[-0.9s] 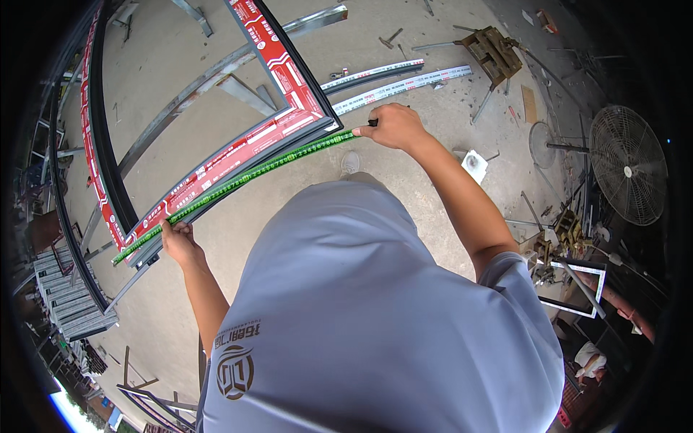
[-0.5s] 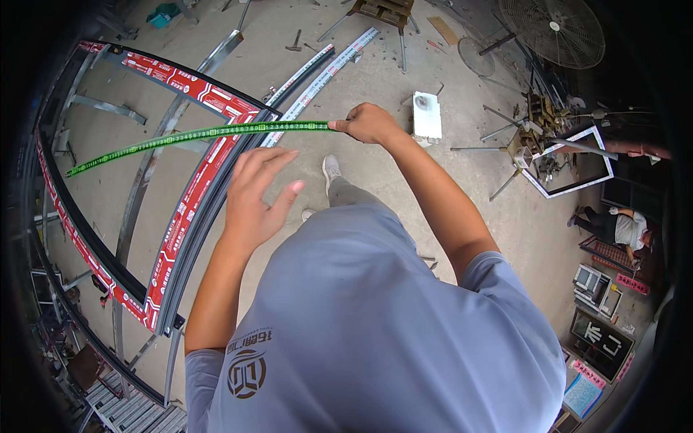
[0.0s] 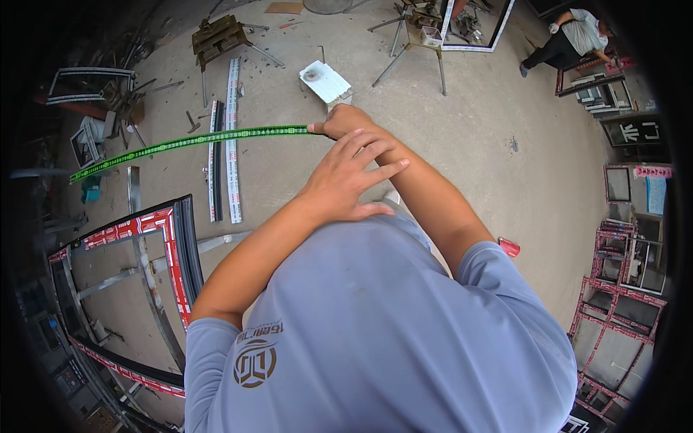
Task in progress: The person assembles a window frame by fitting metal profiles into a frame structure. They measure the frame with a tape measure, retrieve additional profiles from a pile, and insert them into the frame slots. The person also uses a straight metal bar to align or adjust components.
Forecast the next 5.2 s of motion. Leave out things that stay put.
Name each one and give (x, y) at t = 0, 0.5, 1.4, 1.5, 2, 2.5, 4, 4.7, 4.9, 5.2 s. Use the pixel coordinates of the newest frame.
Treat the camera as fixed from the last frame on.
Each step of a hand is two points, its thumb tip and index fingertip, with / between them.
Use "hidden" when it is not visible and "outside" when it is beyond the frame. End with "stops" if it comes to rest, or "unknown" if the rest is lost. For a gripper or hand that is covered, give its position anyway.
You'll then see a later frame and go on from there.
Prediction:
tape measure with green blade: (200, 139) (335, 74) (468, 68) (472, 77) (534, 104) (546, 93) (545, 33) (535, 2) outside outside
left hand: (388, 212)/(410, 165) (490, 201)/(508, 181) (543, 138)/(546, 141) (544, 131)/(546, 133) (495, 65)/(487, 63) (505, 54)/(498, 54) outside outside outside outside
right hand: (311, 128)/(339, 134) (422, 123)/(436, 139) (521, 151)/(519, 161) (523, 162)/(522, 175) (544, 146)/(544, 154) (557, 123)/(558, 126) (558, 45)/(556, 46) outside outside outside

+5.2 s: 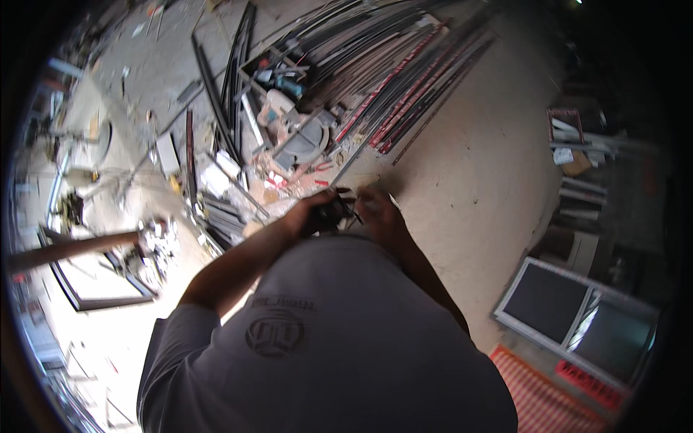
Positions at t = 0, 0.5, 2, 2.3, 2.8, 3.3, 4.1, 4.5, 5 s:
tape measure with green blade: (328, 213) (306, 175) (292, 169) (298, 171) (300, 175) (288, 176) (280, 182) (302, 144) (314, 131)
long thin metal profile with white film: (351, 160) (351, 160) (345, 159) (322, 139) (311, 141) (319, 136) stops
short white profile offcut: hidden hidden (334, 153) (334, 153) (334, 153) hidden hidden (323, 113) (320, 112)
left hand: (331, 189)/(346, 193) (294, 169)/(302, 162) (291, 162)/(283, 161) (295, 161)/(289, 161) (296, 165)/(289, 165) (289, 171)/(279, 171) (271, 177)/(269, 173) (295, 135)/(301, 135) (315, 120)/(319, 125)
right hand: (357, 207)/(361, 192) (368, 137)/(367, 133) (356, 145)/(350, 144) (346, 118)/(340, 115) (335, 119)/(331, 116) (338, 156)/(335, 154) (340, 146)/(338, 145) (324, 99)/(320, 101) (313, 102)/(311, 109)

